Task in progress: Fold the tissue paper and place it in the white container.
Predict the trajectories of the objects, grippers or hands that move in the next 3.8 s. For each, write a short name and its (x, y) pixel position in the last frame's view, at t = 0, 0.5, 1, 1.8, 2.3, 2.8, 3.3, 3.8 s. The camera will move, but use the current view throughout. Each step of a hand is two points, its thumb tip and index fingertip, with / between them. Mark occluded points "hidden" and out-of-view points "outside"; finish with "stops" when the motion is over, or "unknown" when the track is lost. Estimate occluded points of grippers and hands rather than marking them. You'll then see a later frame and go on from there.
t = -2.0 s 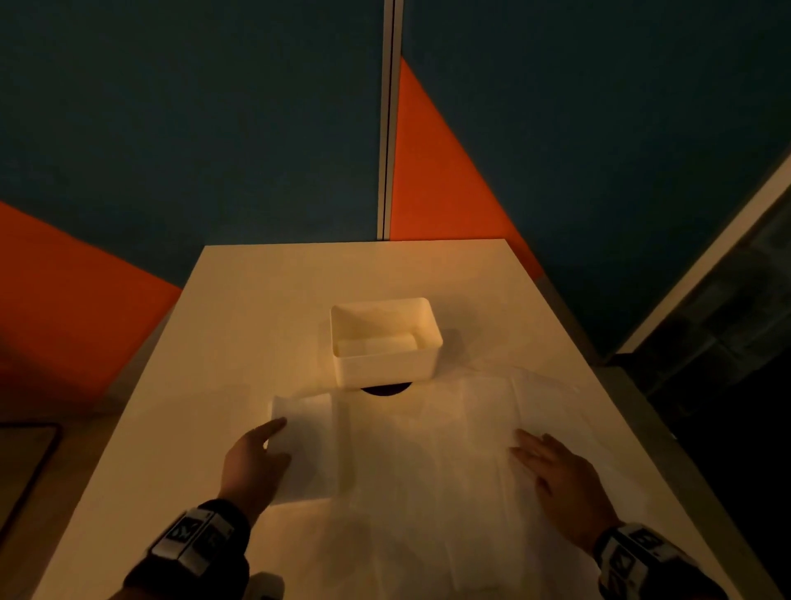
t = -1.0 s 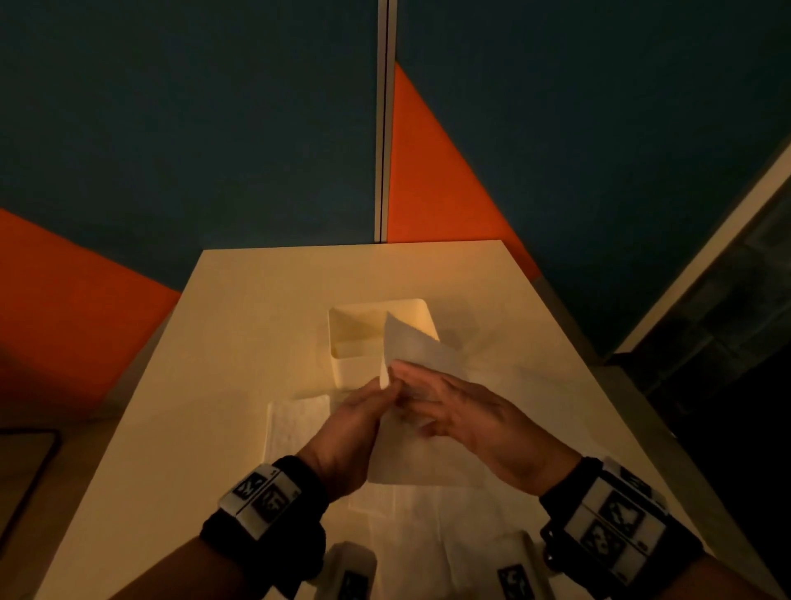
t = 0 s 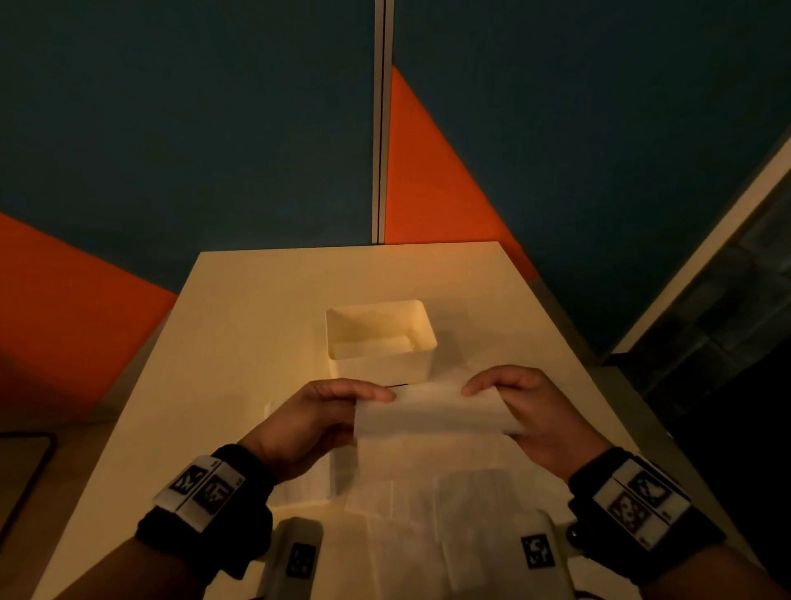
white tissue sheet: (433, 418) (425, 470) (320, 452) (294, 455) (288, 441) stops
white tissue sheet: hidden hidden hidden (523, 456) (479, 425) (424, 410) (431, 440) (416, 487)
left hand: (377, 419)/(392, 399) (407, 451)/(428, 427) (310, 444)/(318, 410) (283, 457)/(284, 429) (361, 425)/(358, 417) (406, 400)/(405, 392) (373, 397)/(388, 396) (406, 445)/(428, 431)
right hand: (471, 396)/(462, 397) (439, 413)/(420, 401) (544, 485)/(509, 457) (546, 478)/(536, 486) (493, 372)/(487, 369) (453, 388)/(443, 375) (464, 399)/(454, 386) (430, 411)/(422, 412)

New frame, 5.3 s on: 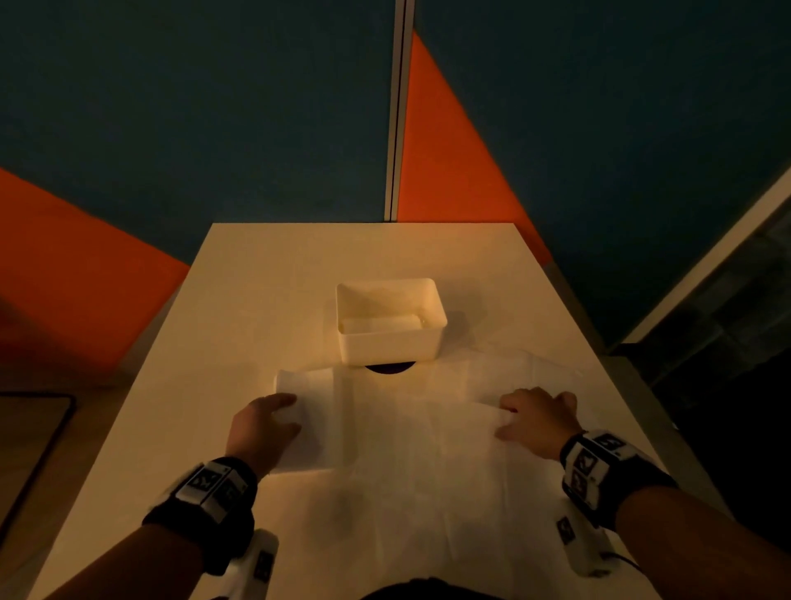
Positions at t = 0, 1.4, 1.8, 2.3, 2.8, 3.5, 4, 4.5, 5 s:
white tissue sheet: (308, 418) (307, 452) (307, 452) (307, 452) hidden hidden hidden hidden hidden
white tissue sheet: (501, 393) (446, 370) (447, 425) (339, 413) (302, 424) (305, 419) (300, 397) stops
white tissue sheet: hidden hidden hidden hidden hidden (530, 407) (477, 347) (428, 373) (452, 414)
left hand: (295, 427)/(292, 397) (389, 363)/(407, 351) (415, 378)/(430, 376) (322, 400)/(328, 380) (290, 436)/(287, 403) (299, 425)/(291, 402) (374, 368)/(366, 362) (405, 365)/(410, 362) (375, 398)/(405, 382)
right hand: (491, 424)/(495, 409) (479, 365)/(469, 341) (470, 375)/(476, 387) (560, 404)/(556, 389) (551, 461)/(510, 416) (550, 430)/(550, 439) (493, 333)/(487, 316) (454, 370)/(443, 348) (471, 383)/(465, 386)

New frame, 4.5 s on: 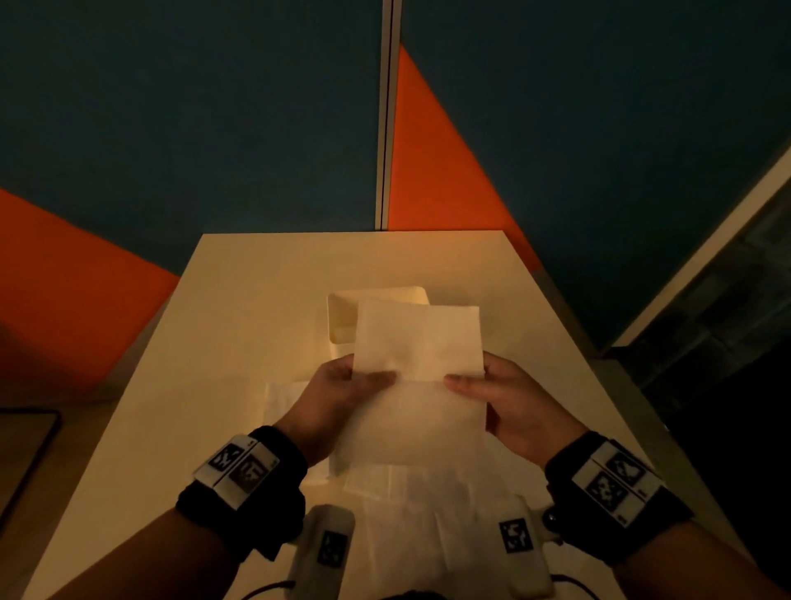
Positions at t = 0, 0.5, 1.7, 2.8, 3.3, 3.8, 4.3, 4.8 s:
white tissue sheet: (414, 384) (436, 424) (294, 421) (289, 411) stops
white tissue sheet: hidden hidden hidden (487, 449) (441, 395) (399, 375) (413, 380) (427, 440)
left hand: (396, 374)/(401, 371) (366, 408)/(396, 391) (278, 442)/(277, 415) (291, 433)/(285, 419) (428, 390)/(430, 366) (369, 366)/(399, 373) (381, 376)/(397, 366) (390, 391)/(406, 394)
right hand: (444, 378)/(433, 357) (462, 391)/(456, 394) (499, 495)/(492, 433) (508, 441)/(518, 455) (441, 366)/(439, 375) (446, 351)/(445, 341) (455, 378)/(440, 355) (458, 399)/(449, 405)

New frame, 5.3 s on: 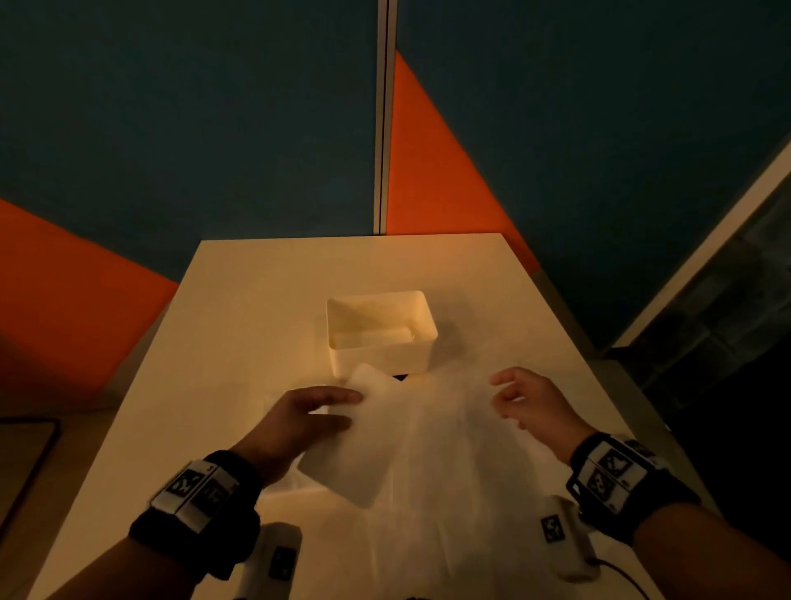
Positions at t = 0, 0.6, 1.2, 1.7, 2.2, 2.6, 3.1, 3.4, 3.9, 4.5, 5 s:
white tissue sheet: (356, 433) (298, 438) (296, 436) (291, 414) (291, 414) (291, 414) (291, 414) (291, 414) hidden hidden hidden
white tissue sheet: hidden hidden (499, 420) (459, 396) (405, 406) (404, 403) (422, 455) (381, 441) (297, 438) (295, 422) (295, 422)
white tissue sheet: hidden hidden hidden hidden hidden hidden hidden hidden (497, 440) (471, 437) (422, 431)
left hand: (350, 419)/(363, 401) (284, 450)/(286, 420) (285, 447)/(286, 421) (393, 403)/(391, 382) (385, 374)/(405, 374) (380, 361)/(398, 363) (408, 410)/(433, 402) (369, 411)/(390, 400) (289, 446)/(283, 413) (322, 429)/(307, 390) (407, 415)/(412, 406)
right hand: (495, 405)/(489, 387) (498, 437)/(497, 397) (514, 411)/(510, 413) (454, 375)/(452, 385) (424, 364)/(407, 356) (448, 393)/(435, 373) (454, 396)/(452, 405) (486, 378)/(474, 368) (525, 448)/(531, 455) (480, 413)/(487, 418) (433, 387)/(428, 384)

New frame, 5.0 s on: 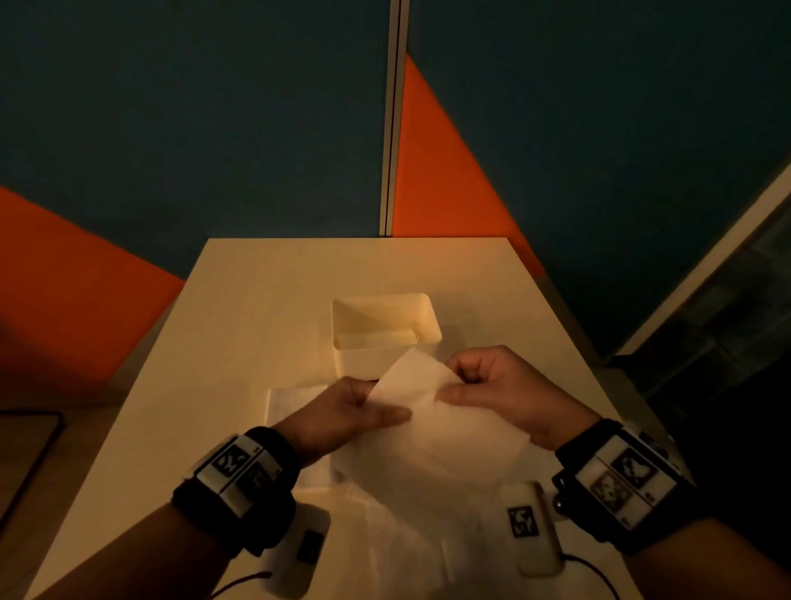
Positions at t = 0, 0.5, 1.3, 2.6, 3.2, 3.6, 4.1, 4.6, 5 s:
white tissue sheet: (426, 433) (423, 397) (335, 416) (292, 411) (292, 411) (292, 411) (292, 411) hidden hidden
white tissue sheet: hidden hidden hidden (457, 399) (417, 410) (423, 457) (322, 422) (302, 432) (301, 430)
left hand: (411, 417)/(416, 408) (398, 388)/(405, 378) (323, 410)/(331, 392) (386, 421)/(380, 387) (388, 382)/(395, 376) (402, 415)/(427, 407) (310, 416)/(315, 392) (288, 447)/(285, 417) (286, 443)/(282, 413)
right hand: (438, 389)/(432, 387) (450, 400)/(439, 381) (511, 405)/(499, 396) (467, 367)/(463, 348) (451, 399)/(440, 374) (450, 403)/(449, 410) (536, 424)/(535, 409) (527, 470)/(561, 447) (527, 464)/(550, 461)

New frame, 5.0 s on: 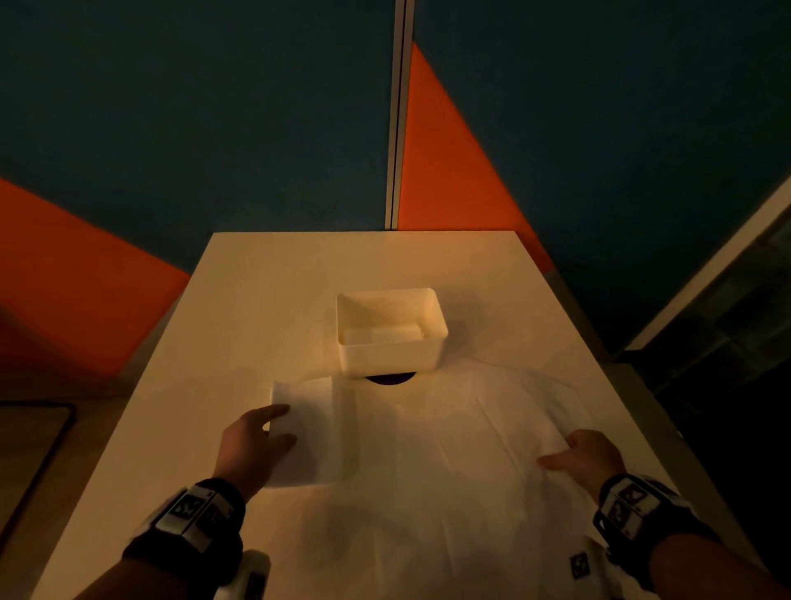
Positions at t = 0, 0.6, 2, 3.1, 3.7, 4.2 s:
white tissue sheet: (303, 430) (308, 448) (308, 448) hidden hidden hidden
white tissue sheet: (522, 427) (506, 431) (440, 404) (305, 432) (301, 421) (301, 421)
white tissue sheet: hidden hidden hidden (493, 427) (494, 423) (440, 401)
left hand: (291, 438)/(287, 408) (298, 432)/(286, 403) (375, 366)/(398, 365) (301, 441)/(296, 410) (297, 442)/(294, 407) (420, 393)/(413, 365)
right hand: (535, 462)/(558, 458) (534, 419)/(539, 425) (478, 369)/(468, 368) (522, 470)/(511, 448) (520, 450)/(512, 415) (451, 382)/(436, 358)

